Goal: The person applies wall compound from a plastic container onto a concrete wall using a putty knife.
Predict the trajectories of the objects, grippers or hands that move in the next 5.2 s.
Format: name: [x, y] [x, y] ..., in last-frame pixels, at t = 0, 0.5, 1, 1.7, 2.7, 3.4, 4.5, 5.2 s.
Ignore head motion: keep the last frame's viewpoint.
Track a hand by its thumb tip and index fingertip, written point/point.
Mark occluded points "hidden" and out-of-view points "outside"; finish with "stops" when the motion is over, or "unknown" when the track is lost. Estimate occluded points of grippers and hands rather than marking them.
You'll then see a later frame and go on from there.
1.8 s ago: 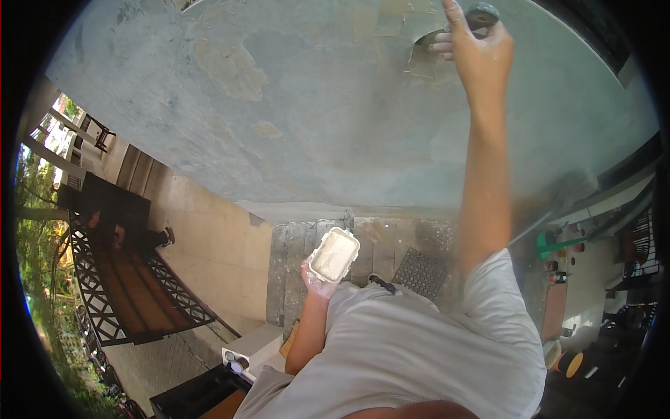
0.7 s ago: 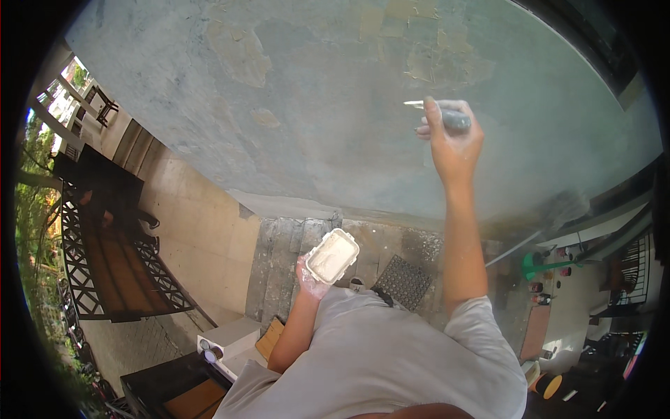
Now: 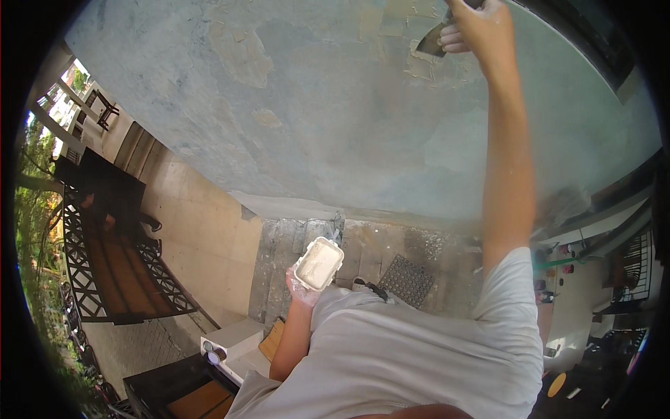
putty knife with blue-gray handle: [447, 21] [435, 2] [450, 5] [484, 18] [519, 216] [535, 202] [488, 139] [482, 131]
plastic container of white wall compound: [319, 264] [322, 262] [319, 261] [322, 258] [323, 256] [361, 246] [341, 247] [336, 250]
left hand: [296, 263]/[315, 250] [298, 259]/[318, 247] [294, 260]/[315, 246] [295, 258]/[318, 244] [293, 252]/[322, 240] [331, 233]/[364, 226] [313, 231]/[344, 225] [309, 235]/[340, 228]
right hand: outside/[455, 13] outside outside outside/[497, 10] [510, 217]/[519, 211] [521, 228]/[536, 209] [466, 156]/[486, 135] [459, 149]/[478, 129]

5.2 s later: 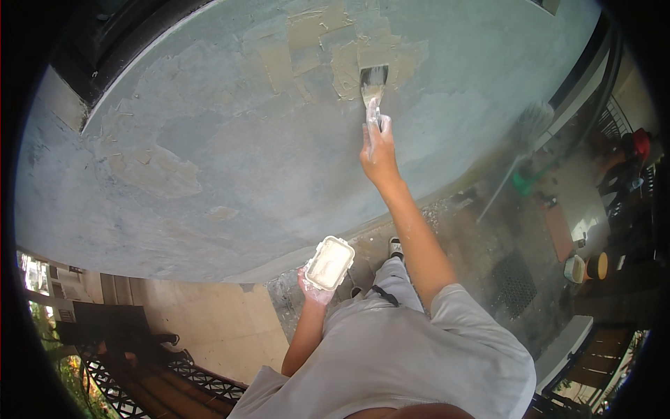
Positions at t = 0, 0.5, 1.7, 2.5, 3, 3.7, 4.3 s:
putty knife with blue-gray handle: [373, 105] [373, 101] [327, 131] [325, 100] [348, 129] [298, 142] [318, 149]
right hand: [365, 129]/[368, 106] [356, 139]/[363, 112] [317, 165]/[327, 132] [317, 142]/[327, 101] [338, 164]/[347, 132] [279, 174]/[295, 143] [308, 182]/[320, 144]

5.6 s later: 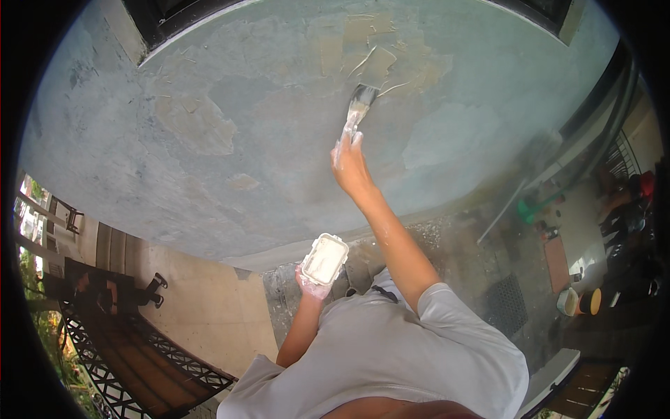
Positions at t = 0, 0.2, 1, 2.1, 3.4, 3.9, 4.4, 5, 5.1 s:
putty knife with blue-gray handle: [354, 119] [364, 131] [398, 105] [410, 116] [377, 191] [408, 135] [403, 93] [390, 93] [388, 90]
plastic container of white wall compound: [325, 260] [329, 257] [329, 251] [330, 247] [343, 220] [333, 245] [335, 242] [337, 241] [338, 237]
left hand: [299, 264]/[320, 245] [303, 257]/[323, 240] [303, 251]/[325, 234] [303, 248]/[326, 233] [320, 216]/[343, 202] [304, 245]/[329, 225] [307, 243]/[328, 224] stops
right hand: [338, 147]/[360, 117] [344, 160]/[361, 129] [373, 127]/[395, 106] [384, 144]/[401, 119] [372, 211]/[376, 189] [393, 150]/[411, 128] [388, 113]/[390, 107] [377, 111]/[381, 109] [374, 110]/[378, 108]

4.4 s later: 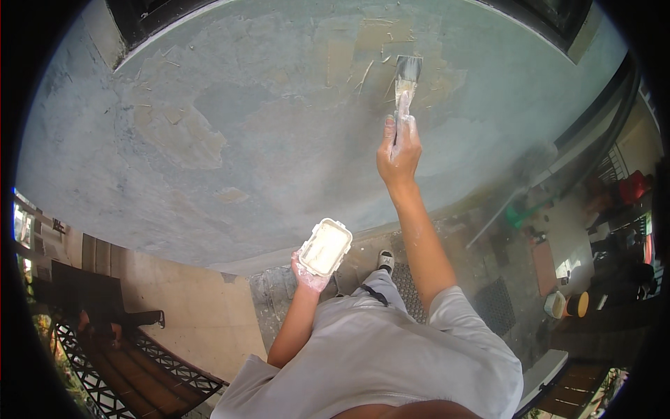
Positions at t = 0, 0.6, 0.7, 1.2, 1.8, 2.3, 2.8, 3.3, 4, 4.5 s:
putty knife with blue-gray handle: [404, 100] [390, 98] [388, 95] [386, 106] [391, 118] [387, 120] [387, 132] [425, 145] [368, 96] [368, 142]
left hand: [297, 249]/[318, 229] [298, 247]/[323, 228] [298, 245]/[323, 228] [296, 253]/[321, 231] [299, 247]/[322, 228] [300, 245]/[323, 228] [299, 246]/[324, 228] [296, 244]/[320, 225] [304, 251]/[329, 240] [296, 260]/[320, 243]
right hand: [387, 120]/[389, 113] [375, 116]/[379, 114] [372, 116]/[376, 113] [378, 126]/[399, 97] [378, 136]/[387, 109] [378, 140]/[381, 120] [378, 152]/[389, 123] [433, 152]/[419, 137] [350, 120]/[365, 93] [352, 161]/[362, 144]

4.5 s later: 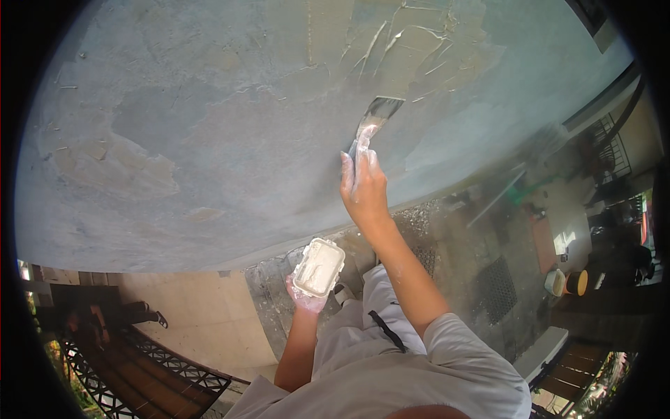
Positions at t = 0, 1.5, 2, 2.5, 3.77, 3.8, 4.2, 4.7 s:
putty knife with blue-gray handle: [365, 134] [406, 236] [396, 85] outside outside outside outside outside
plastic container of white wall compound: [319, 268] [334, 262] [318, 257] [317, 252] [313, 252] [313, 252] [319, 249] [320, 250]
left hand: [289, 273]/[313, 249] [302, 257]/[335, 241] [288, 267]/[310, 239] [287, 266]/[306, 236] [283, 267]/[301, 237] [284, 266]/[302, 236] [289, 261]/[308, 233] [289, 261]/[309, 233]
right hand: [345, 160]/[358, 137] [388, 241]/[408, 223] [386, 70]/[407, 65] outside outside outside unknown

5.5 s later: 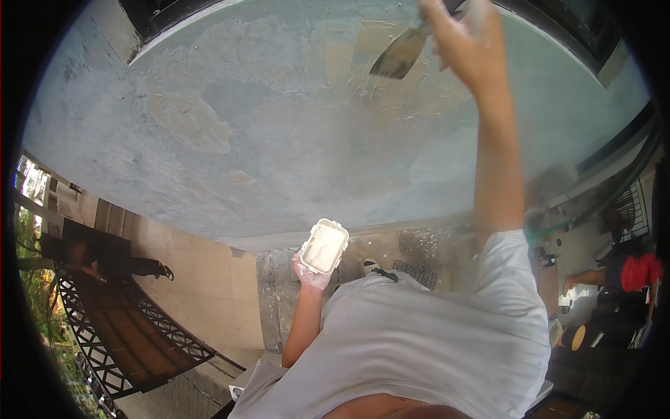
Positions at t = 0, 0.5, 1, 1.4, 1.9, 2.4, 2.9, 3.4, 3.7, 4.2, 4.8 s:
putty knife with blue-gray handle: [421, 31] [417, 42] [415, 74] [425, 79] [427, 81] [412, 85] [404, 74] [440, 63] [420, 73] [434, 125] [452, 150]
plastic container of white wall compound: [325, 247] [326, 246] [327, 244] [329, 243] [332, 243] [336, 240] [336, 238] [332, 241] stops
right hand: outside [425, 6]/[441, 16] [439, 48]/[446, 58] [449, 57]/[456, 68] [459, 57]/[460, 72] [444, 63]/[448, 74] [435, 55]/[440, 66] [469, 47]/[471, 59] [455, 53]/[459, 63] [470, 134]/[476, 124] [436, 195]/[456, 164]

